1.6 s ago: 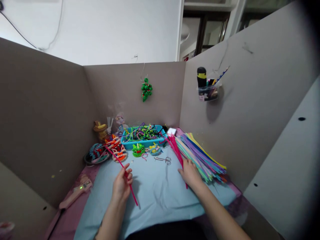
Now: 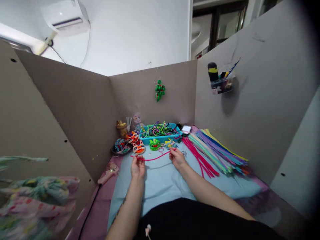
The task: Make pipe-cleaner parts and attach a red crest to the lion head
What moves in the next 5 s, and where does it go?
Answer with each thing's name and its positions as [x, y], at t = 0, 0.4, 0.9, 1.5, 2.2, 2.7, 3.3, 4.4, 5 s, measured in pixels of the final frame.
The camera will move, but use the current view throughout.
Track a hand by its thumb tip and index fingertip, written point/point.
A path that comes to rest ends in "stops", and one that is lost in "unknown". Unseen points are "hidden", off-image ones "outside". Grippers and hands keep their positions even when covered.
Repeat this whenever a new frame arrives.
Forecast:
single red pipe cleaner: [154, 159] [157, 166] [161, 163] [160, 165] [160, 163] [160, 164] [160, 164] [160, 161] [160, 165]
left hand: [135, 156]/[137, 154] [143, 153]/[145, 151] [157, 149]/[157, 147] [158, 152]/[160, 152] [159, 153]/[160, 155] [159, 153]/[160, 155] [159, 153]/[160, 154] [159, 152]/[158, 157] [159, 154]/[161, 152]
right hand: [171, 149]/[172, 150] [170, 146]/[170, 145] [164, 146]/[163, 145] [163, 152]/[161, 150] [162, 154]/[160, 153] [161, 154]/[160, 153] [161, 154]/[161, 154] [160, 156]/[159, 158] [163, 153]/[163, 154]

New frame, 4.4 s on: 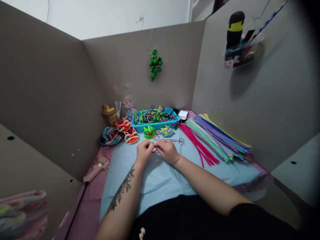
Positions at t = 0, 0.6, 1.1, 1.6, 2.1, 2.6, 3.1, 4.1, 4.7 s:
left hand: [154, 142]/[152, 147] [154, 143]/[157, 141] [154, 144]/[157, 141] [153, 143]/[156, 144] [156, 144]/[156, 144] [156, 144]/[157, 142] [156, 144]/[157, 143] [156, 143]/[157, 143] [156, 142]/[156, 146]
right hand: [156, 147]/[154, 148] [158, 142]/[159, 144] [158, 143]/[158, 144] [158, 144]/[157, 144] [159, 143]/[157, 145] [161, 141]/[160, 142] [159, 143]/[158, 144] stops

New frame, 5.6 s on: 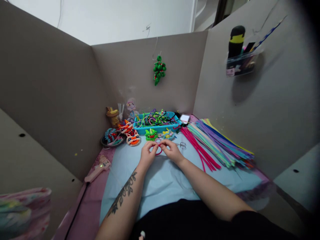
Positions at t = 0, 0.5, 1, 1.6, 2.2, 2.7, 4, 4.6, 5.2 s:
single red pipe cleaner: [158, 154] [158, 158] [157, 162] [159, 157] [159, 161] [160, 163] stops

